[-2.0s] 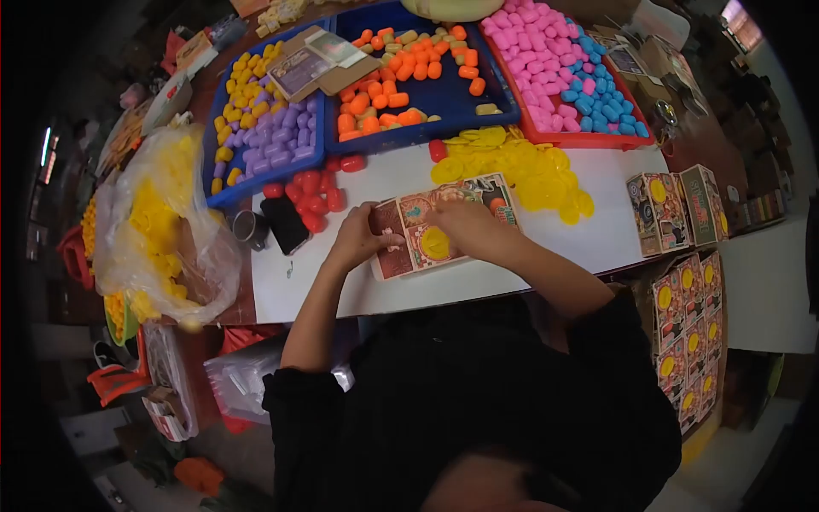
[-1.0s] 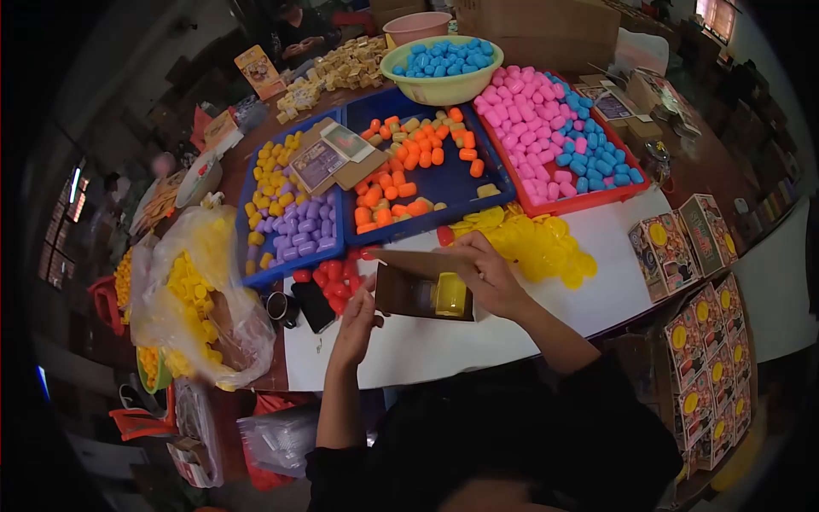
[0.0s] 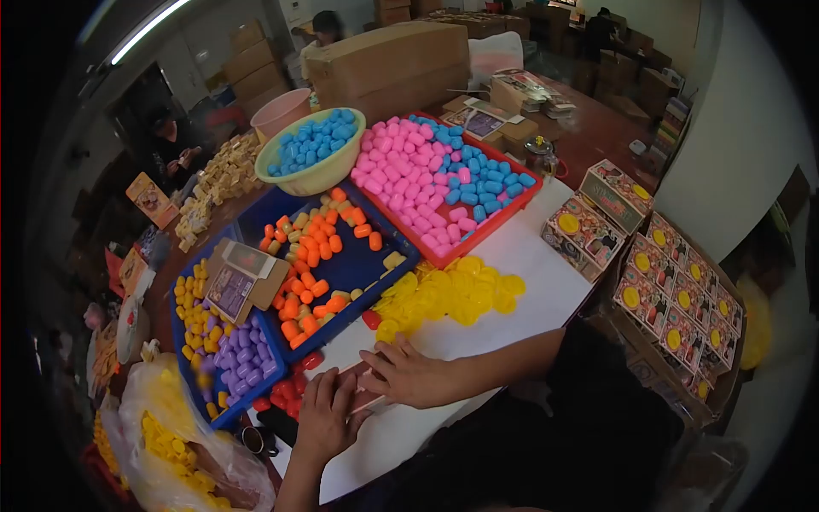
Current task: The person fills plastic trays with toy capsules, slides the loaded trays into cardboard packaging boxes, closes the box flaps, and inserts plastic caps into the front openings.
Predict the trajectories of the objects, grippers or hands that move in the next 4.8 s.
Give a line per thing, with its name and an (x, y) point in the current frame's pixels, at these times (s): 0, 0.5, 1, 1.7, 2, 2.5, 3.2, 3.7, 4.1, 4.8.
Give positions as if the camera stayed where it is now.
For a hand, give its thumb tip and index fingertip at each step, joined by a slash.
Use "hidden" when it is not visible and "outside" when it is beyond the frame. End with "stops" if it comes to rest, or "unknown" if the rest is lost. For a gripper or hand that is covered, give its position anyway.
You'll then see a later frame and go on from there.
printed cardboard toy box: (358, 388) (345, 391) (581, 207) (590, 224) stops
clear plastic tray: hidden hidden hidden hidden hidden (258, 499) (398, 403) (393, 395) (393, 404) (389, 394)
plastic bag of yellow parts: (186, 451) (186, 451) (186, 451) (186, 451) (186, 451) (186, 451) (180, 445) (185, 446) (200, 467) (183, 445)
left hand: (371, 421)/(353, 378) (368, 413)/(362, 409) (265, 456)/(231, 451) outside outside outside (179, 448)/(153, 429) (171, 438)/(178, 449) (192, 492)/(170, 507) (130, 437)/(134, 447)
right hand: (392, 405)/(365, 372) (380, 405)/(350, 385) (605, 237)/(621, 211) (559, 242)/(569, 224) (487, 272)/(489, 254) (431, 387)/(417, 367) (442, 408)/(433, 408) (422, 406)/(413, 402) (434, 407)/(420, 407) (432, 404)/(420, 405)

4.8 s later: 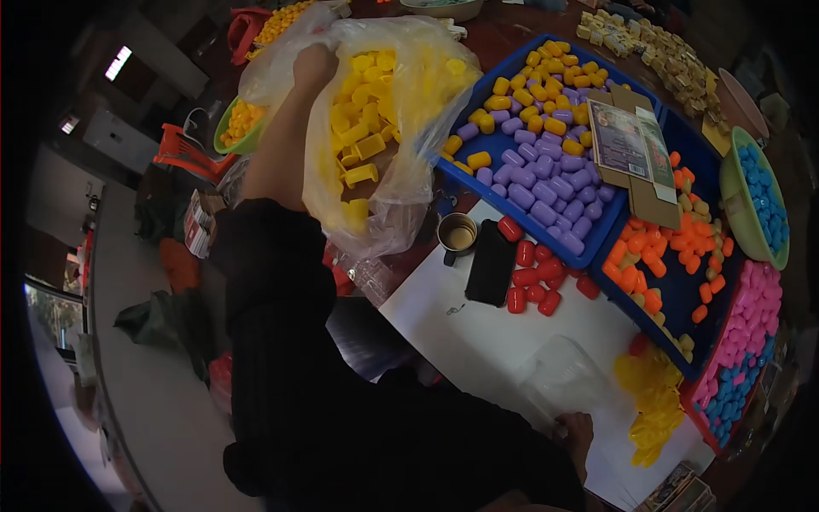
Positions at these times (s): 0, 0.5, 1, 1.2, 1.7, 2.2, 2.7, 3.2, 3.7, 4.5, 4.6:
clear plastic tray: (563, 381) (564, 380) (564, 378) (565, 376) (572, 374) (580, 371) (577, 373) (579, 372) (566, 384) (548, 384) (548, 385)
plastic bag of yellow parts: (377, 122) (380, 121) (348, 160) (324, 172) (336, 150) (331, 151) (329, 158) (334, 159) (340, 147) stops
left hand: (332, 48)/(321, 58) (261, 56)/(271, 50) (244, 160)/(220, 142) (437, 181)/(436, 131) (412, 147)/(417, 139) (437, 185)/(427, 160) (416, 212)/(415, 179) (411, 248)/(430, 233) (368, 225)/(377, 198) (362, 183)/(360, 164) (382, 175)/(379, 153)
right hand: (560, 430)/(559, 421) (560, 429)/(558, 418) (558, 428)/(558, 417) (556, 425)/(557, 417) (557, 425)/(557, 415) (560, 421)/(562, 410) (562, 420)/(563, 411) (564, 420)/(564, 410) (560, 429)/(560, 419) (541, 432)/(541, 421) (543, 433)/(542, 422)

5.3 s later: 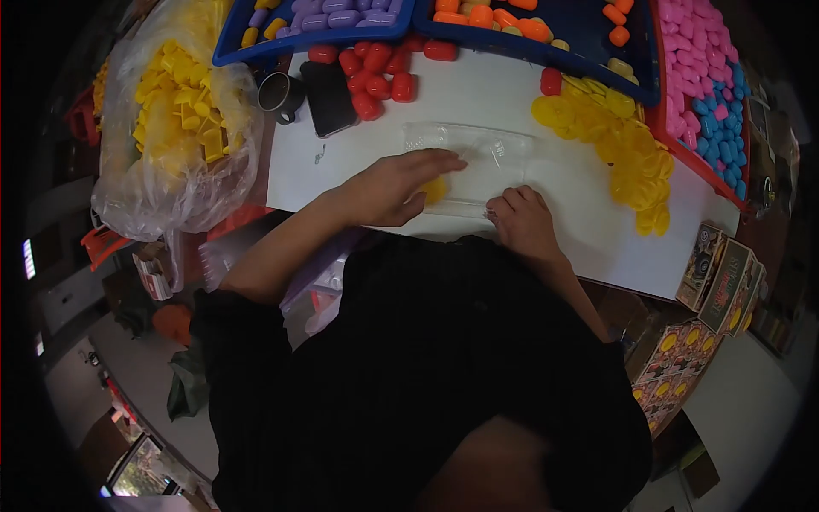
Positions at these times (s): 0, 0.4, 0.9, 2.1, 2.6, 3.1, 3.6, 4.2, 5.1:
clear plastic tray: (468, 166) (472, 168) (478, 161) (473, 152) (477, 140) (483, 136) (475, 134) (463, 134) (472, 133)
yellow plastic cup piece: (433, 191) (429, 175) (439, 155) (427, 176) (429, 165) (431, 160) (434, 159) (426, 153) (433, 154)
red toy capsule: (550, 81) (550, 81) (550, 81) (537, 70) (654, 93) hidden hidden hidden (506, 167)
pink toy capsule: hidden hidden hidden hidden hidden hidden (707, 88) (488, 143) (484, 158)
left hand: (425, 191)/(450, 167) (428, 163)/(410, 126) (446, 133)/(430, 114) (419, 165)/(427, 162) (430, 159)/(424, 150) (429, 152)/(425, 146) (425, 154)/(426, 146) (429, 144)/(427, 138) (281, 33)/(286, 15)
right hand: (491, 218)/(494, 211) (493, 214)/(495, 211) (490, 211)/(493, 207) (528, 84)/(528, 65) (643, 84)/(664, 90) (687, 116)/(687, 105) (698, 101)/(698, 97) (498, 162)/(479, 148) (498, 199)/(478, 136)

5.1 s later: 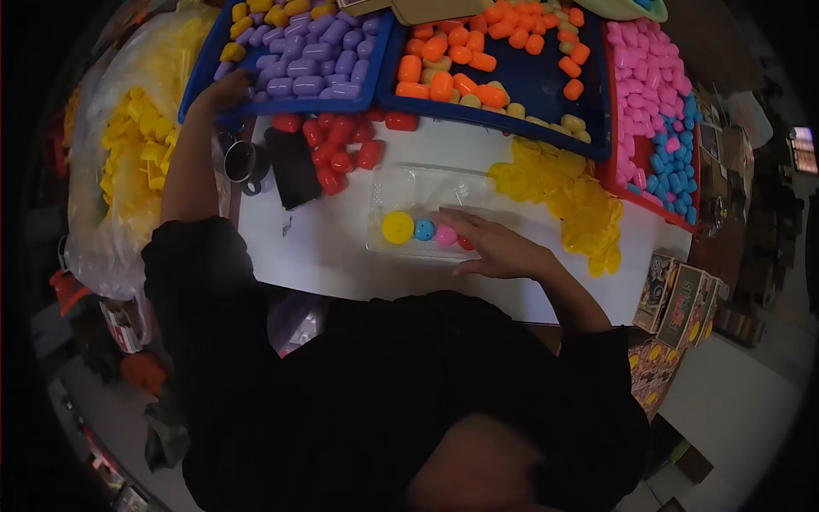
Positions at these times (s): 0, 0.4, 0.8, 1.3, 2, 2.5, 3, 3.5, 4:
clear plastic tray: (429, 211) (429, 211) (429, 211) (429, 211) (439, 217) (404, 215) stops
purple toy capsule: hidden hidden (345, 90) hidden hidden (403, 218) stops
yellow toy capsule: hidden (234, 52) (309, 93) (450, 187) (446, 190) (420, 199) stops
orange toy capsule: hidden (491, 92) (501, 74) (484, 221) (426, 222) stops
tan toy capsule: hidden (501, 84) hidden hidden (449, 228) stops
printed cardboard toy box: (409, 6) (409, 6) (409, 6) (409, 6) (409, 6) (409, 6) outside (611, 236) (591, 294)
left hand: (245, 89)/(251, 69) (252, 77)/(245, 64) (325, 92)/(324, 75) (443, 220)/(453, 207) (446, 209)/(455, 180) (361, 160)/(359, 151) (375, 93)/(343, 55) (511, 251)/(548, 195) (558, 326)/(588, 261)
right hand: (460, 271)/(440, 213) (492, 91)/(502, 71) (494, 89)/(502, 67) (472, 238)/(491, 206) (469, 253)/(485, 210) (494, 134)/(504, 96) (476, 1)/outside (657, 235)/(683, 207) (579, 333)/(622, 321)

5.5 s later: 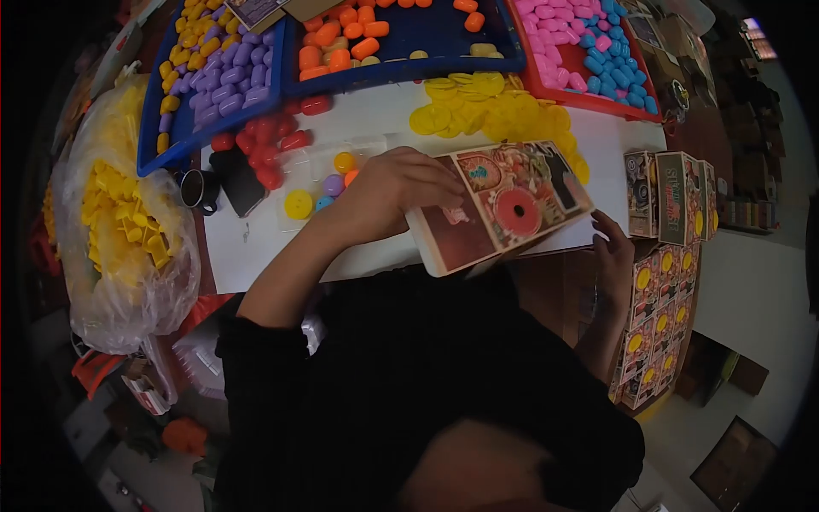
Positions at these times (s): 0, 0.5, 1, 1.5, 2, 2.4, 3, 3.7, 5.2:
clear plastic tray: (330, 183) (330, 183) (353, 196) (357, 201) (322, 205) (323, 204) (411, 197) hidden hidden
yellow plastic cup piece: (299, 205) hidden hidden hidden (304, 225) (312, 217) hidden hidden hidden
red toy capsule: (368, 200) (368, 200) (373, 211) (385, 214) hidden hidden hidden hidden hidden
blue toy capsule: (324, 205) hidden hidden hidden (326, 224) (336, 220) hidden hidden hidden
pink toy capsule: (346, 203) (346, 203) (348, 213) (362, 215) hidden hidden hidden hidden hidden
purple toy capsule: (334, 186) (335, 192) (336, 198) (349, 199) (334, 204) (342, 201) hidden hidden hidden
yellow toy capsule: (344, 163) (345, 171) (346, 179) (362, 178) hidden hidden hidden hidden hidden
orange toy capsule: (352, 178) (352, 178) (361, 193) (374, 194) hidden hidden hidden hidden hidden
tan toy capsule: (375, 178) (375, 178) (387, 193) (394, 197) hidden hidden hidden hidden hidden
printed cardboard toy box: (505, 205) (494, 194) (462, 194) (443, 193) (397, 199) (398, 197) (396, 194) (395, 195) (383, 179)
left hand: (429, 206)/(452, 202) (355, 217)/(376, 127) (325, 232)/(349, 148) (339, 238)/(366, 152) (323, 203)/(301, 146) (300, 208)/(298, 208) (340, 227)/(350, 221) (332, 227)/(335, 189) (378, 222)/(364, 149)
right hand: (588, 238)/(598, 209) (441, 225)/(442, 203) (420, 226)/(419, 222) (405, 230)/(402, 222) (347, 243)/(347, 218) (347, 242)/(348, 216) (343, 253)/(339, 221) (385, 225)/(382, 211) (402, 201)/(392, 171)

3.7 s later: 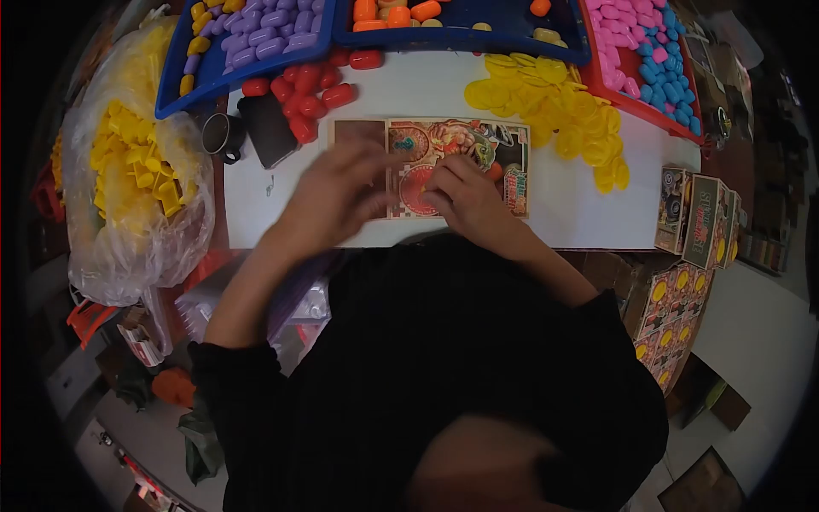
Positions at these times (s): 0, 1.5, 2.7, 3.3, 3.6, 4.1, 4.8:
printed cardboard toy box: (450, 168) (449, 147) (447, 147) (455, 156) (443, 149) (443, 150) (458, 173)
round yellow plastic cap: hidden (443, 153) (435, 164) (431, 177) (435, 171) (435, 170) (447, 190)
left hand: (378, 192)/(388, 151) (424, 192)/(424, 113) (425, 195)/(420, 116) (416, 175)/(404, 159) (370, 124)/(346, 97) (355, 140)/(322, 98) (372, 165)/(329, 101)
right hand: (432, 197)/(431, 182) (454, 175)/(449, 142) (442, 186)/(441, 158) (455, 192)/(438, 163) (466, 161)/(461, 139) (464, 171)/(465, 141) (420, 226)/(431, 177)

